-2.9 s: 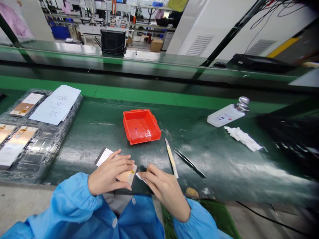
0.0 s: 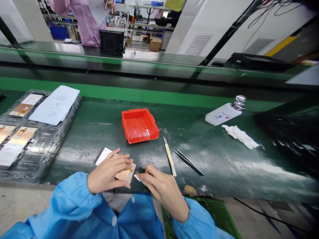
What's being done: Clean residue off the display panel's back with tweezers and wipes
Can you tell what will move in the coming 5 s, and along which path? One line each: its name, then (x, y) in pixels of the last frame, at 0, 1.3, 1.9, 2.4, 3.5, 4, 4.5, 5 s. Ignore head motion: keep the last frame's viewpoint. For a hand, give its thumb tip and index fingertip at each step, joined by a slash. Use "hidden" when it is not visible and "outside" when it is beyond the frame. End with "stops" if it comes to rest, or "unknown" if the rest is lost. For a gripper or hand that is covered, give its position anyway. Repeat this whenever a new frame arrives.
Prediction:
white and copper display panel: (115, 167) (114, 167) (114, 166) (113, 166) (116, 170) (116, 173) stops
small folded white wipe: (138, 178) (137, 177) (137, 178) (206, 153) stops
silver metal tweezers: (188, 162) (188, 162) (188, 162) (188, 162) (171, 194) (143, 203) (142, 202) (140, 201)
right hand: (143, 175)/(138, 176) (143, 175)/(138, 176) (143, 176)/(138, 176) (210, 150)/(206, 149) (166, 190)/(164, 189) (142, 205)/(139, 203) (142, 203)/(139, 204) (138, 200)/(140, 210)

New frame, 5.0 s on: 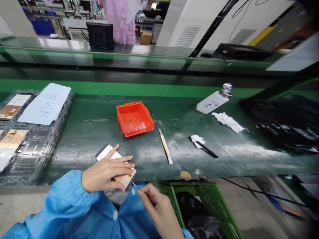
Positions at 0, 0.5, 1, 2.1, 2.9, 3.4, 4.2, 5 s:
left hand: (127, 191)/(138, 169) (130, 210)/(129, 207) (136, 187)/(142, 184) (137, 186)/(141, 187) (137, 188)/(141, 187) (138, 193)/(141, 185) (136, 187)/(141, 184) (135, 187)/(138, 185)
right hand: (139, 190)/(141, 199) (138, 188)/(139, 196) (140, 190)/(140, 198) (140, 189)/(140, 198) (140, 189)/(141, 200) (140, 197)/(137, 192) (138, 191)/(142, 201) (139, 191)/(142, 199)

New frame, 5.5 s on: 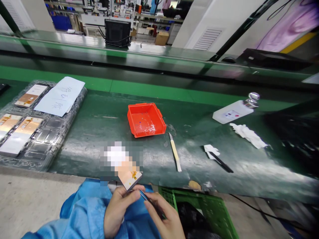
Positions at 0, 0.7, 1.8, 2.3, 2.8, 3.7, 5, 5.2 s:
silver metal tweezers: (149, 200) (146, 196) (142, 194) (142, 196) (142, 194) (145, 197) (142, 195) (142, 197)
left hand: (141, 192)/(143, 189) (130, 188)/(138, 195) (139, 191)/(144, 188) (140, 188)/(145, 191) (142, 190)/(145, 190) (141, 190)/(145, 188) stops
right hand: (145, 202)/(143, 196) (146, 200)/(142, 194) (142, 192)/(144, 204) (143, 192)/(142, 197) (145, 194)/(147, 203) (144, 200)/(141, 194) (142, 193)/(144, 204) (143, 192)/(141, 202)

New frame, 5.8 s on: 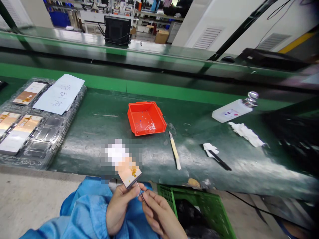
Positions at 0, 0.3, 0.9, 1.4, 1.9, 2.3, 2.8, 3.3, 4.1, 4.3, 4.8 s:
white and copper display panel: (123, 164) (123, 164) (124, 163) (124, 165) (124, 163) (123, 163) (127, 156) (127, 156) (127, 153) stops
small folded white wipe: (210, 149) (210, 149) (210, 149) (210, 149) (210, 149) (210, 146) (165, 171) (143, 184) (148, 160) (147, 159) (145, 163)
silver metal tweezers: (143, 195) (145, 195) (148, 195) (157, 197) (205, 171) (201, 163) stops
left hand: (140, 187)/(144, 188) (141, 191)/(144, 188) (133, 182)/(142, 188) (138, 206)/(138, 213) (135, 181)/(141, 162) (132, 177)/(138, 159) (155, 180)/(158, 161) (146, 185)/(140, 179) (134, 166)/(142, 156) stops
right hand: (143, 191)/(142, 199) (145, 194)/(142, 200) (145, 197)/(142, 190) (154, 198)/(150, 194) (204, 170)/(197, 165) (219, 148)/(212, 145) (179, 178)/(171, 171) (148, 189)/(134, 176) (154, 159)/(148, 160) (153, 159)/(147, 159) (152, 162)/(146, 164)

